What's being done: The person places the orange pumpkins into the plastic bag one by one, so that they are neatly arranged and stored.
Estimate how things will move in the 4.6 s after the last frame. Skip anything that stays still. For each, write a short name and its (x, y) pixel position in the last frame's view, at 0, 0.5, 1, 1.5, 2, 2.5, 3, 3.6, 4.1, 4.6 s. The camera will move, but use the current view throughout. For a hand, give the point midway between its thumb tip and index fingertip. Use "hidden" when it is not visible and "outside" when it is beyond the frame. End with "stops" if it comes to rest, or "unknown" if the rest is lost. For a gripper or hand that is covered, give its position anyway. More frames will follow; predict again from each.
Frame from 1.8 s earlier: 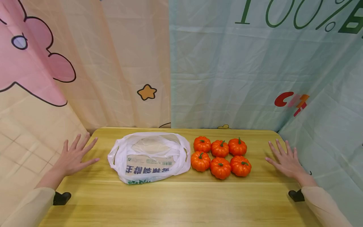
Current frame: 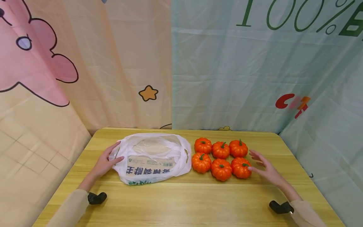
small orange pumpkin: (242, 168) (242, 168) (241, 167) (242, 168) (243, 167) (244, 165) (243, 158) (230, 150) (212, 150) (195, 153)
right hand: (250, 160) (245, 165) (242, 168) (242, 168) (243, 167) (244, 164) (243, 157) (229, 149) (210, 149) (193, 153)

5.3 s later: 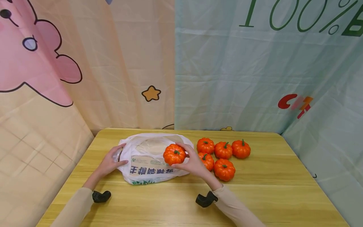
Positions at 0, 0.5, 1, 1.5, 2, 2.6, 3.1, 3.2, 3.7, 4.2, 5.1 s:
small orange pumpkin: (174, 155) (159, 152) (151, 148) (145, 146) (142, 147) stops
right hand: (172, 154) (156, 152) (147, 148) (142, 146) (138, 147) (139, 146) (138, 147) (139, 147) (140, 146) (144, 146) (164, 148)

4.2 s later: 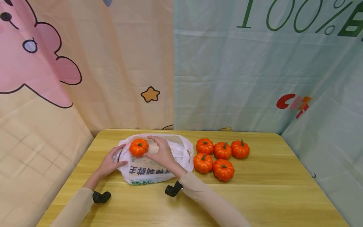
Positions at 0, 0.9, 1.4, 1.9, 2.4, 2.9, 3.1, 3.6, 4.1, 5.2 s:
right hand: (143, 146) (163, 148) (184, 149) (209, 149) (233, 154) (245, 153) (248, 151) (246, 149) (241, 148) (241, 149)

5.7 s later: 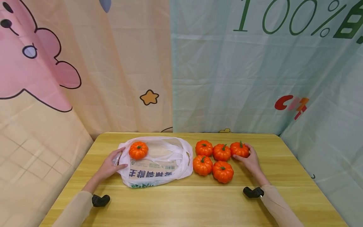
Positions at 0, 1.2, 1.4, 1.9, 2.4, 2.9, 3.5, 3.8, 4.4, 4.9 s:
small orange pumpkin: (240, 151) (243, 146) (242, 144) (236, 141) (226, 139) (211, 142) (188, 146) (178, 149) (166, 150) (159, 150)
right hand: (240, 150) (243, 145) (242, 143) (236, 140) (225, 139) (209, 141) (187, 146) (178, 148) (164, 149) (158, 149)

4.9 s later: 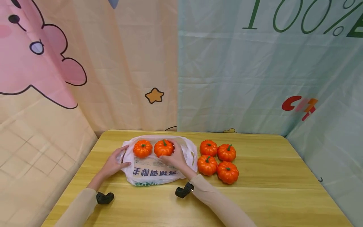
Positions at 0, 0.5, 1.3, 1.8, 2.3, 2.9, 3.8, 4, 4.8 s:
right hand: (162, 148) (160, 147) (162, 148) (160, 147) (162, 149) (167, 149) (191, 147) (197, 147) (221, 154)

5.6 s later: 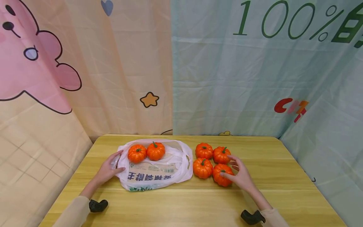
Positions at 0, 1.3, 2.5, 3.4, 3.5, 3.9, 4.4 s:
small orange pumpkin: (223, 175) (223, 174) (226, 174) (224, 164) (222, 163) (213, 161) (198, 158)
right hand: (223, 166) (222, 173) (224, 173) (222, 163) (220, 162) (210, 160) (195, 158)

